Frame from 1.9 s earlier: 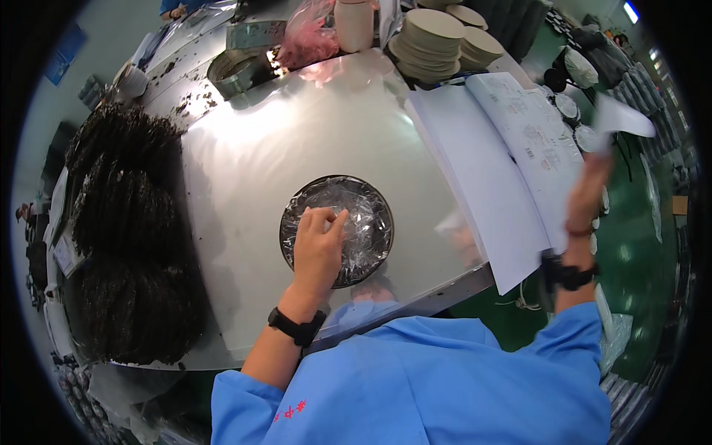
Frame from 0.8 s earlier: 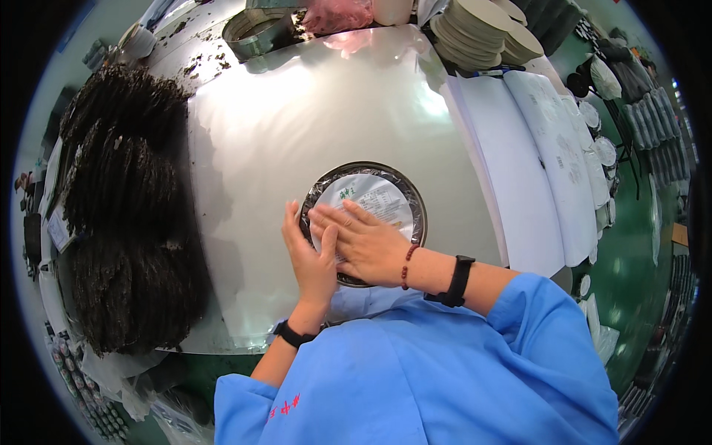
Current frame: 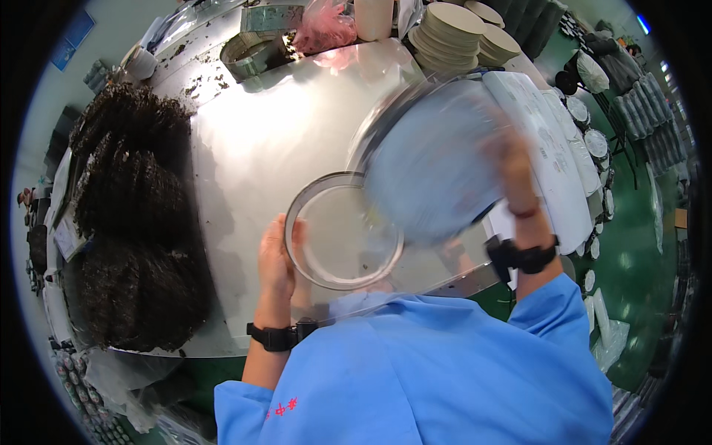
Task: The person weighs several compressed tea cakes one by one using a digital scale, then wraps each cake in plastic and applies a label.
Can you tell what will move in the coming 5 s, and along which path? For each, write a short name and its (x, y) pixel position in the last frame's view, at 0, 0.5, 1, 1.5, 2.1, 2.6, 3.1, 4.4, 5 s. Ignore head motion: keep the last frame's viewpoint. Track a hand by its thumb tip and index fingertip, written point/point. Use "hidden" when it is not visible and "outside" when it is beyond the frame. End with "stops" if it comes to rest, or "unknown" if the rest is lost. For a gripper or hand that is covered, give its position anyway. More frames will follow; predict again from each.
metal ring mold: (344, 230) (335, 239) (352, 198) (308, 156) (308, 156) (308, 156) (308, 156) (308, 156) (317, 173)
clear plastic sheet: hidden (344, 210) (337, 196) (308, 182) (322, 180) stops
beige cardboard disc: hidden hidden hidden (451, 14) (442, 19) (285, 128) hidden hidden hidden
dark round dried cake: hidden hidden hidden hidden (123, 157) (220, 81) (312, 164) (322, 176) hidden
dark round dried cake: hidden hidden hidden hidden hidden hidden hidden (267, 133) (316, 180)
left hand: (276, 222)/(291, 216) (359, 294)/(368, 272) (372, 261)/(381, 231) (348, 289)/(330, 254) (105, 157)/(98, 159) (236, 143)/(240, 102) (324, 199)/(299, 146) (214, 156)/(221, 146) (344, 185)/(329, 186)
right hand: (491, 138)/(482, 105) (425, 262)/(431, 253) (406, 156)/(418, 153) (435, 67)/(428, 52) (448, 37)/(439, 25) (341, 115)/(340, 75) (339, 187)/(313, 152) (337, 91)/(336, 96) (323, 142)/(333, 135)

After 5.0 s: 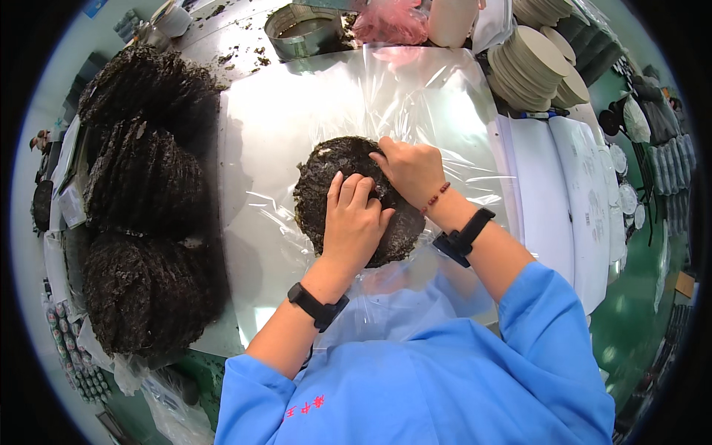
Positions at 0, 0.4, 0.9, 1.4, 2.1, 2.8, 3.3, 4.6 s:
metal ring mold: (361, 194) (365, 206) (367, 201) (365, 209) (365, 209) (365, 209) (385, 246) (393, 252)
clear plastic sheet: (365, 202) (365, 202) (365, 202) (365, 202) (393, 221) (357, 215) (373, 196) (387, 248)
dark round dried cake: (358, 201) (363, 205) (366, 201) (367, 199) (365, 203) (361, 213) (384, 245) (389, 249)
left hand: (388, 213)/(372, 212) (405, 226)/(390, 178) (413, 225)/(401, 175) (408, 220)/(401, 173) (400, 228)/(394, 182) (371, 275)/(313, 248) (408, 259)/(403, 220) (392, 284)/(403, 224)
right hand: (373, 159)/(386, 153) (379, 157)/(380, 127) (360, 149)/(386, 130) (461, 249)/(468, 227) (393, 276)/(378, 249) (350, 263)/(369, 251) (412, 201)/(414, 187) (393, 255)/(397, 238)

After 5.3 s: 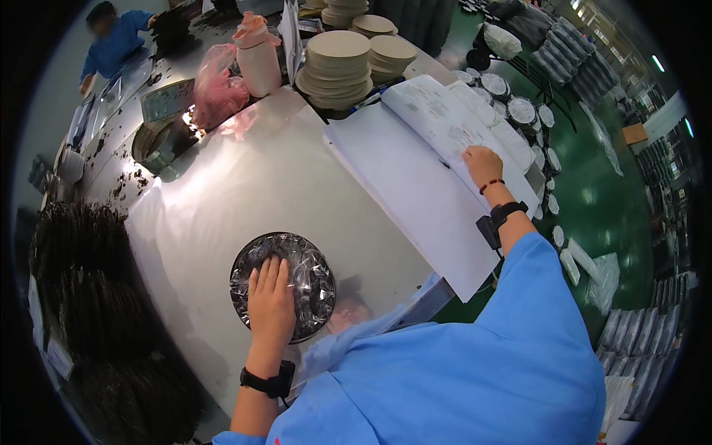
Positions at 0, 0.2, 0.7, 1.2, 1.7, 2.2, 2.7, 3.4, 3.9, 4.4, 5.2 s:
metal ring mold: (283, 287) (283, 287) (283, 287) (291, 286) (302, 285) (278, 297) (280, 310) (294, 338) (234, 250) stops
clear plastic sheet: (283, 287) (291, 283) (296, 281) (300, 283) (307, 282) (467, 47) hidden hidden hidden hidden hidden
dark round dried cake: (283, 287) (286, 285) (287, 283) (291, 286) (298, 287) (464, 49) hidden hidden hidden hidden hidden
round printed label: (463, 136) (548, 128) (289, 281) (292, 283) (299, 287) (470, 51) hidden hidden hidden hidden hidden
clear plastic sheet: hidden hidden hidden hidden hidden hidden (290, 248) (289, 274) (244, 276) (234, 256) (234, 256)
beige cardboard disc: hidden hidden hidden hidden hidden hidden hidden hidden (329, 43) (358, 48) (350, 47)
left hand: (291, 287)/(285, 262) (288, 286)/(284, 271) (304, 305)/(303, 282) (246, 295)/(233, 277) (234, 292)/(252, 273) (221, 308)/(222, 294) (325, 353)/(319, 328) (310, 407)/(303, 390) (342, 339)/(341, 307) (176, 321)/(171, 299) (77, 298)/(75, 307)
right hand: (465, 153)/(471, 157) (574, 136)/(569, 138) (333, 310)/(302, 298) (286, 332)/(258, 310) (307, 227)/(301, 209) (493, 109)/(469, 106) (374, 320)/(379, 309) (336, 266)/(332, 261) (360, 310)/(372, 295) (360, 49)/(361, 36) (372, 67)/(360, 59)

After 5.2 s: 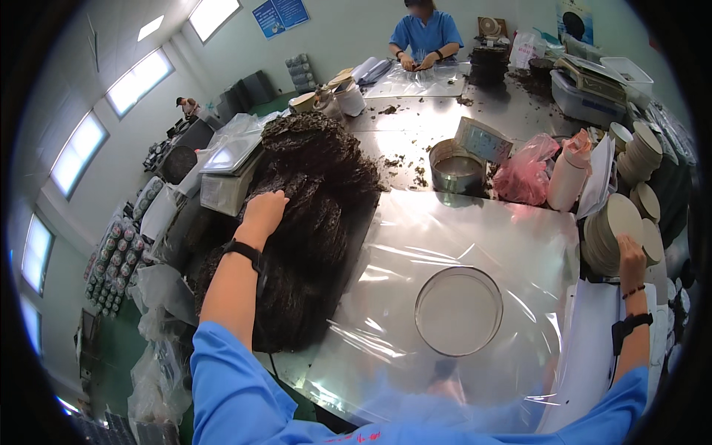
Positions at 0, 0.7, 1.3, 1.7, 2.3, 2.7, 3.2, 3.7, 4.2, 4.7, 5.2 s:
beige cardboard disc: (624, 222) (471, 282) hidden hidden hidden hidden hidden hidden hidden hidden hidden
dark round dried cake: (287, 195) (267, 209) (460, 301) (458, 310) (458, 313) (458, 312) (462, 314) hidden hidden hidden hidden
dark round dried cake: hidden hidden hidden hidden hidden (290, 207) (353, 211) (460, 308) stops
left hand: (286, 200)/(276, 202) (252, 187)/(252, 186) (451, 341)/(460, 293) (452, 330)/(450, 283) (309, 216)/(311, 193) (273, 201)/(275, 193) (348, 222)/(356, 204) (448, 306)/(450, 288) (476, 316)/(465, 313) (475, 329)/(465, 325) (475, 339)/(488, 300)
right hand: (624, 246)/(622, 233) (492, 306)/(490, 295) (474, 334)/(483, 301) (461, 332)/(466, 308) (450, 324)/(466, 304) (438, 344)/(455, 338) (504, 266)/(509, 245) (483, 277)/(494, 272) (481, 281)/(489, 278) (479, 282)/(489, 282) (483, 277)/(493, 265)

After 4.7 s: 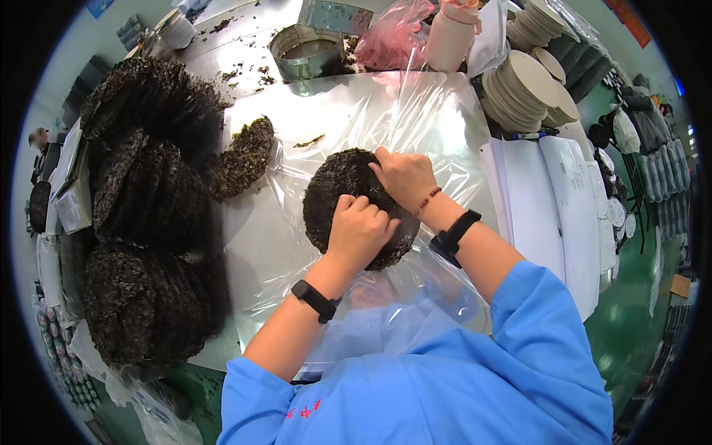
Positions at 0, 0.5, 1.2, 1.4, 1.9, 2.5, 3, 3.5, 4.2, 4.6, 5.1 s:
metal ring mold: hidden (363, 211) (377, 243) (377, 243) (377, 243) (377, 243) (384, 275) (392, 282) (383, 277) (378, 272) (377, 275)
clear plastic sheet: (362, 209) (362, 209) (370, 217) (384, 217) (361, 226) (361, 232) (383, 224) (349, 264) (382, 275) (376, 269) (370, 274)
dark round dried cake: (360, 208) (364, 209) (366, 208) (362, 206) (359, 230) (359, 238) (377, 271) (388, 280) (382, 276) (376, 269) (373, 275)
left hand: (389, 222)/(376, 222) (393, 232)/(391, 184) (392, 234)/(396, 184) (389, 233)/(393, 182) (373, 248)/(380, 208) (374, 279)/(318, 247) (405, 284)/(404, 245) (334, 327)/(329, 268) (386, 295)/(400, 260) (387, 272)/(404, 250) (385, 301)/(398, 251)
right hand: (373, 167)/(385, 164) (375, 160)/(382, 143) (468, 267)/(469, 249) (497, 235)/(493, 229) (380, 282)/(371, 245) (364, 289)/(369, 282) (406, 240)/(397, 217) (407, 286)/(406, 275) (394, 283)/(391, 262) (400, 226)/(406, 218) (551, 186)/(564, 170)

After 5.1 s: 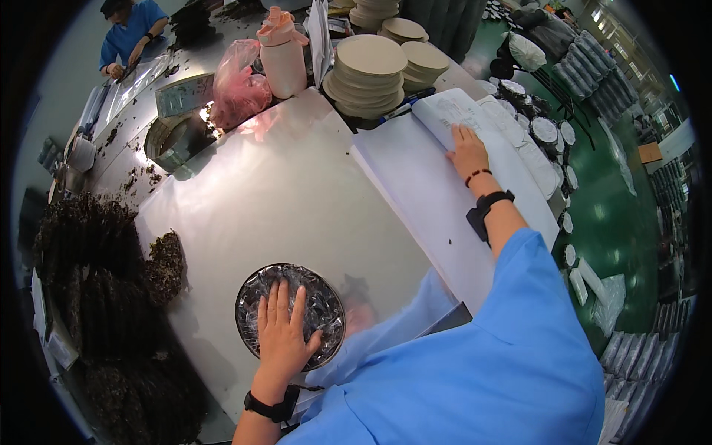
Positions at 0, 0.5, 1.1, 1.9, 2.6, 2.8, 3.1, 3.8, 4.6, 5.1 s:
metal ring mold: (290, 317) (290, 317) (290, 317) (290, 317) (292, 321) (298, 317) (299, 316) (302, 323) (329, 347) (236, 256)
clear plastic sheet: (290, 317) (288, 317) (289, 316) (290, 316) (293, 320) (298, 317) (299, 316) (506, 34) hidden hidden
dark round dried cake: (290, 317) (288, 317) (289, 316) (290, 316) (293, 320) (298, 317) (299, 316) (506, 34) hidden hidden
round printed label: (454, 113) (450, 111) (450, 111) (283, 319) (286, 321) (291, 319) (295, 320) (511, 31) hidden hidden
clear plastic sheet: hidden hidden hidden hidden hidden hidden hidden hidden (286, 333) (253, 273)
right hand: (443, 145)/(448, 122) (434, 131)/(444, 122) (442, 125)/(446, 126) (336, 333)/(309, 335) (292, 354)/(260, 330) (289, 345)/(261, 317) (297, 259)/(297, 237) (436, 223)/(419, 194) (287, 256)/(300, 242) (369, 306)/(365, 287)

